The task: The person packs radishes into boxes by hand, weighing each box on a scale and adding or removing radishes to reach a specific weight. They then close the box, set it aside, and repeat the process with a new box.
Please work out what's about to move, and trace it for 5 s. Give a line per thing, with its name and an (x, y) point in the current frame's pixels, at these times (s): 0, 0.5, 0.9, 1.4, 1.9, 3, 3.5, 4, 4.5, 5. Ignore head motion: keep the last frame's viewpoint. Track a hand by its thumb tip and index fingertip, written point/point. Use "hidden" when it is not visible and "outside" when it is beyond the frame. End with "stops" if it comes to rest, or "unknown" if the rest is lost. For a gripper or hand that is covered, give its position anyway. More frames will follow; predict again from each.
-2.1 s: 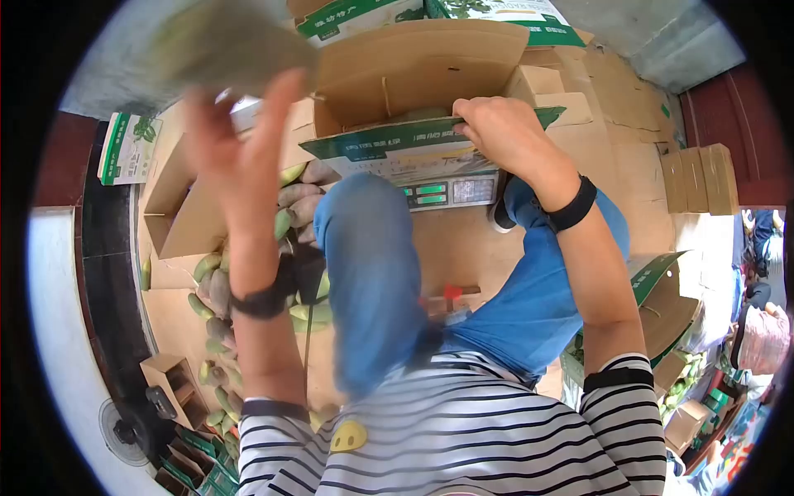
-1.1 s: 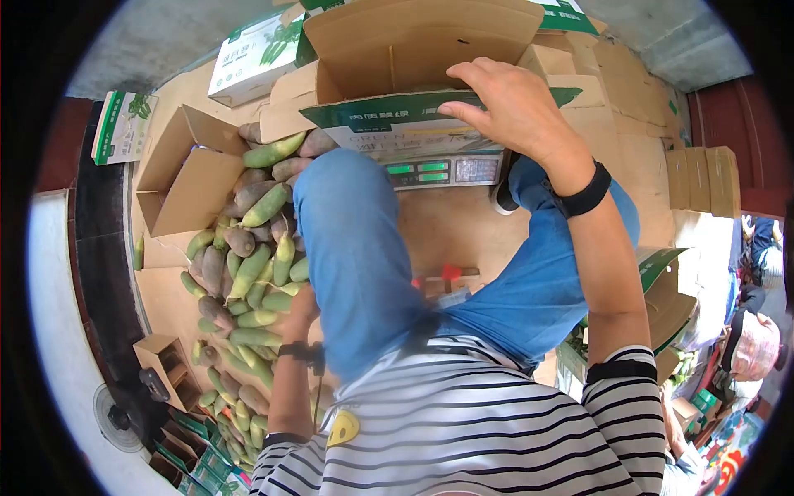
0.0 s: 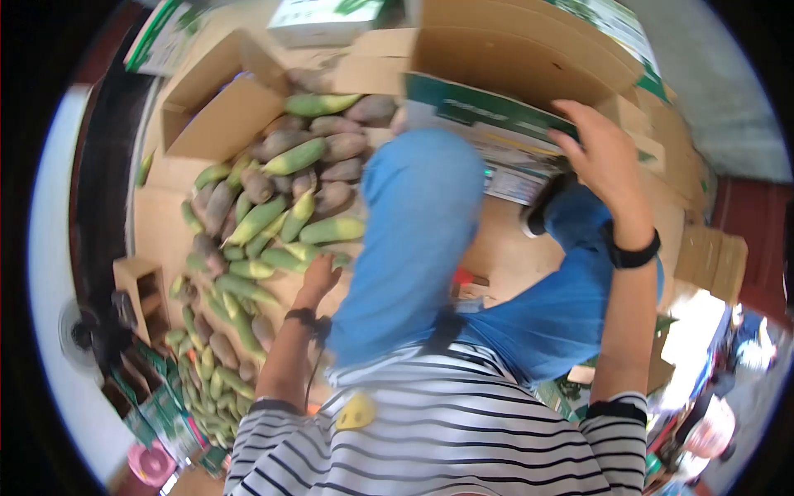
green radish with thin root: (298, 216) (298, 216) (289, 226) (280, 187) (266, 47) (564, 97) stops
left hand: (340, 269)/(333, 256) (327, 255)/(322, 237) (312, 203)/(311, 191) (303, 214)/(302, 208) (154, 118)/(151, 111) (416, 153)/(422, 122) (712, 85)/(688, 54) (575, 118)/(543, 98) (575, 115)/(546, 100) (572, 103)/(536, 88)
right hand: (558, 130)/(562, 105) (557, 129)/(558, 104) (554, 126)/(559, 102) (558, 128)/(569, 112) (559, 134)/(574, 128) (561, 134)/(572, 128) (560, 136)/(569, 123) stops

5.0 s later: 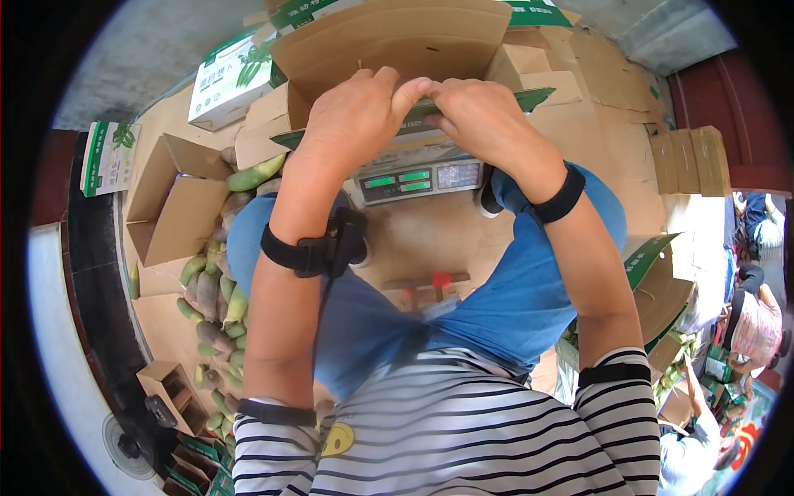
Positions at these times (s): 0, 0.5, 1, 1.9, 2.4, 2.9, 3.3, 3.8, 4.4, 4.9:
green and white cardboard radish box: (397, 77) (397, 77) (397, 77) (393, 77) (408, 73) (398, 69) (419, 72) (592, 106) (645, 226) (655, 197)
left hand: (418, 84)/(390, 87) (419, 79)/(389, 79) (415, 86)/(391, 75) (402, 119)/(392, 113) (401, 122)/(391, 112) (406, 124)/(395, 118) (407, 124)/(402, 117) (539, 132)/(541, 131) (497, 114)/(490, 98) (440, 141)/(430, 125)
right hand: (435, 114)/(437, 98) (435, 115)/(437, 100) (434, 118)/(439, 100) (429, 121)/(442, 105) (470, 84)/(472, 60) (466, 21)/outside (450, 29)/(464, 23) (641, 130)/(647, 136) (674, 256)/(672, 266) (601, 116)/(598, 124)

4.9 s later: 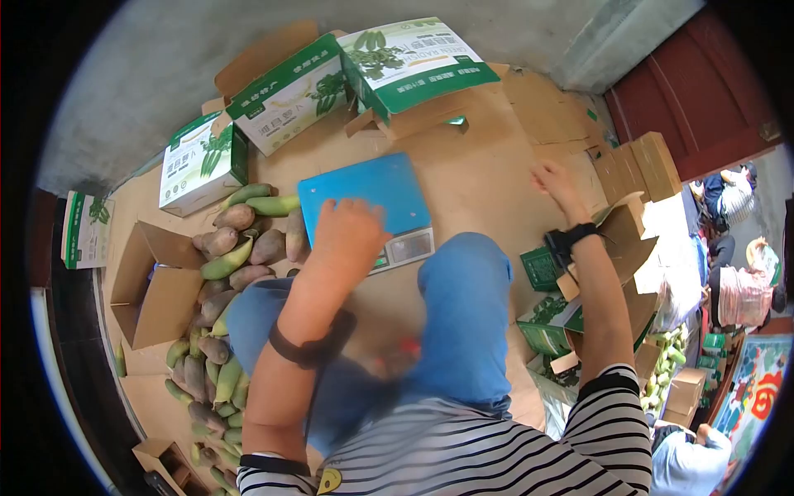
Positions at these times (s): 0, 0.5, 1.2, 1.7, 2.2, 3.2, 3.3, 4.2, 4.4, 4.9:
green and white cardboard radish box: (416, 72) (416, 72) (416, 72) (441, 134) (375, 130) (289, 194) (292, 203) (315, 187) (305, 190) (280, 204)
left hand: (379, 236)/(369, 223) (359, 247)/(346, 235) (356, 253)/(342, 237) (357, 247)/(344, 234) (366, 243)/(354, 233) (350, 262)/(352, 241) (356, 262)/(359, 242) (373, 272)/(361, 241) (381, 273)/(371, 241) (360, 287)/(359, 239)
right hand: (533, 166)/(531, 174) (444, 110)/(441, 111) (426, 94)/(420, 97) (502, 160)/(490, 170) (469, 155)/(465, 151) (387, 172)/(372, 170) (393, 187)/(376, 184) (396, 177)/(391, 174) (389, 184)/(384, 179) (356, 187)/(341, 165)

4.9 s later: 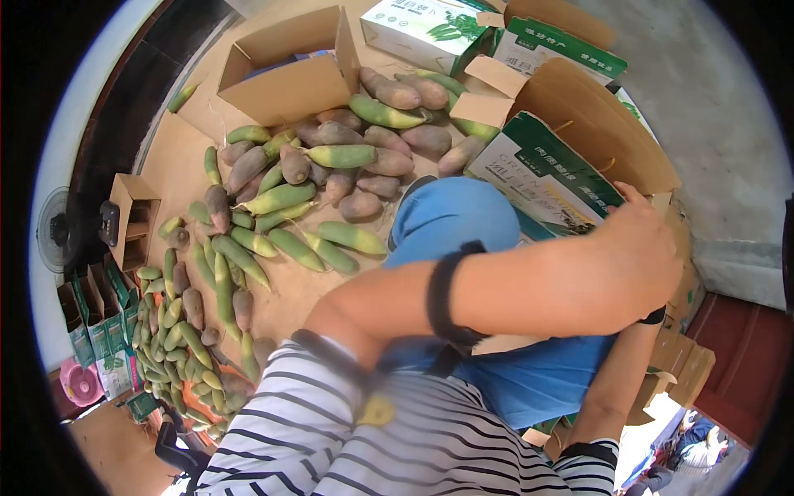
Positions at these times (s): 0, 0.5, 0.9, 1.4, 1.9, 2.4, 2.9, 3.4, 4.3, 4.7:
green and white cardboard radish box: (571, 155) (566, 157) (558, 159) (556, 157) (582, 168) (595, 178) (570, 165) (561, 162) (555, 166) (564, 161)
green radish with pale end: (351, 237) (351, 237) (345, 233) (339, 221) (571, 140) (602, 153) hidden hidden hidden hidden
thick green radish: (280, 198) (280, 198) (280, 198) (280, 198) (280, 198) (280, 198) (280, 198) (281, 197) (284, 226) (301, 233)
left hand: (620, 294)/(640, 263) (329, 228)/(322, 209) (357, 244)/(364, 227) (364, 241)/(368, 232) (348, 157)/(321, 127) (592, 163)/(600, 130) (392, 186)/(390, 170) (290, 215)/(281, 201) (298, 229)/(297, 218) (313, 251)/(305, 228)
right hand: (621, 211)/(627, 188) (614, 209)/(618, 189) (614, 205)/(617, 189) (613, 207)/(617, 190) (615, 213)/(619, 198) (612, 220)/(614, 218) (616, 225)/(618, 215) stops

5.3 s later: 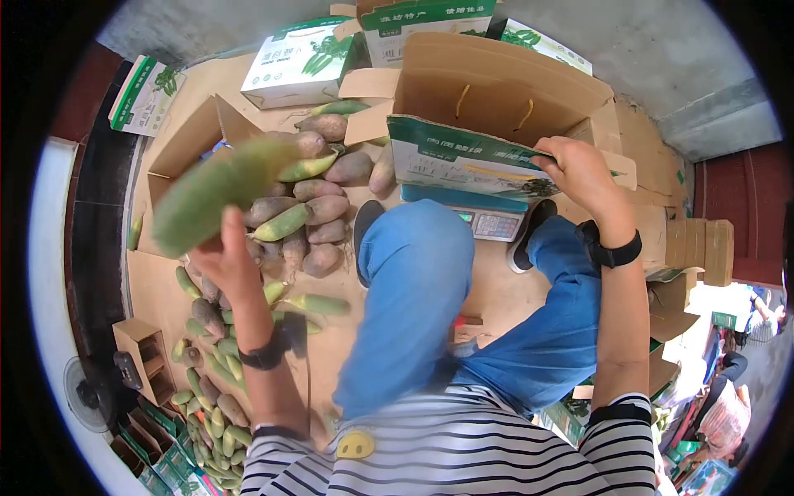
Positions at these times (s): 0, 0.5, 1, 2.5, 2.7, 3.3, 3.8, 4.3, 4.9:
green and white cardboard radish box: (484, 126) (485, 134) (463, 123) (493, 121) (498, 123) (509, 130) (477, 126) (461, 134) (469, 134)
green radish with brownish top: (282, 223) (282, 223) (282, 223) (316, 287) (279, 252) (515, 136) hidden hidden hidden
long purple radish: (247, 251) (247, 251) (247, 251) (247, 251) (247, 251) (247, 251) (247, 251) (247, 251) (267, 272)
left hand: (230, 206)/(206, 197) (353, 187)/(342, 173) (302, 245)/(291, 232) (320, 300)/(305, 277) (292, 260)/(270, 245) (384, 116)/(381, 95) (308, 279)/(301, 278) (292, 279)/(297, 283) (273, 263)/(283, 268)

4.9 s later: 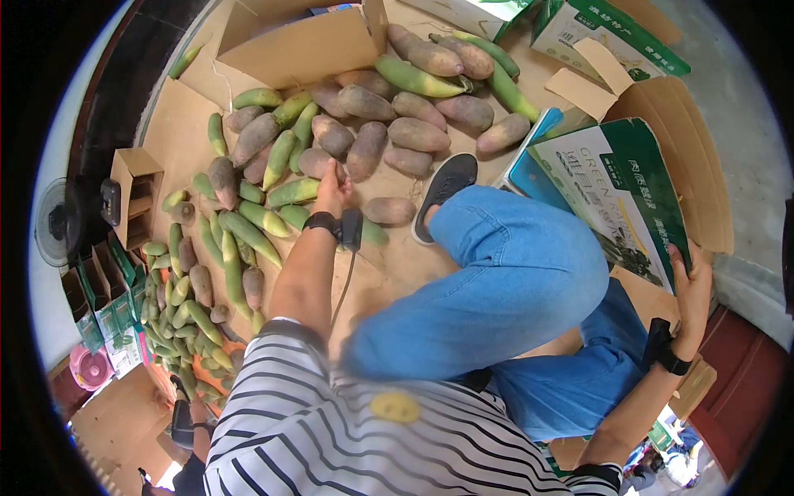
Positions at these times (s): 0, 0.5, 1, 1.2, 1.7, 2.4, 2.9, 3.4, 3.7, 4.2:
green and white cardboard radish box: (633, 184) (651, 185) (661, 214) (658, 201) (643, 196) (637, 182) (656, 193) (665, 203) (648, 190) (637, 186)
long purple radish: (319, 165) (368, 162) (687, 152) (653, 195) (653, 195) hidden hidden hidden hidden hidden
short purple radish: (390, 210) (390, 210) (390, 210) (390, 210) (390, 210) (402, 209) (438, 144) (701, 215) hidden hidden
left hand: (330, 158)/(338, 169) (352, 183)/(363, 194) (699, 201)/(681, 150) (598, 181)/(591, 149) (381, 238)/(373, 224) (396, 219)/(393, 201) (449, 164)/(431, 125) (669, 205)/(696, 138) (428, 241)/(420, 219) (361, 253)/(358, 238)
right hand: (674, 250)/(676, 240) (675, 252)/(679, 246) (672, 256)/(676, 252) (670, 262)/(674, 256) (669, 271)/(672, 264) (675, 259)/(677, 254) (676, 259)/(677, 253) (675, 262)/(676, 255) (676, 259)/(678, 252) (675, 256)/(677, 247)

